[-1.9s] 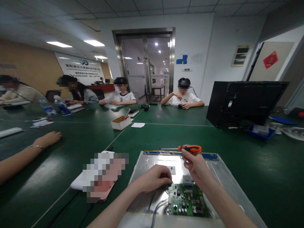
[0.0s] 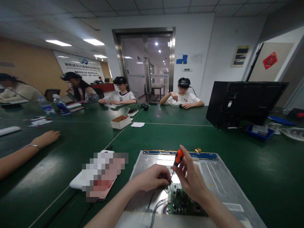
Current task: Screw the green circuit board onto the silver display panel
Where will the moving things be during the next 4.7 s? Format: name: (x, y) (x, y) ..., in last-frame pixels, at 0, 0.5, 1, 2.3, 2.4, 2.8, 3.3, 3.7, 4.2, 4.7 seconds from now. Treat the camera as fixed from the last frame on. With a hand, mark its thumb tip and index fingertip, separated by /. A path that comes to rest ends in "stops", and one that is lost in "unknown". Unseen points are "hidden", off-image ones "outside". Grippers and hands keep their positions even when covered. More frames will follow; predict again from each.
right hand: (176, 166)/(180, 146) (174, 168)/(178, 148) (174, 169)/(175, 150) (174, 168)/(174, 151) (174, 168)/(174, 151) (174, 169)/(175, 149) (175, 167)/(176, 150) stops

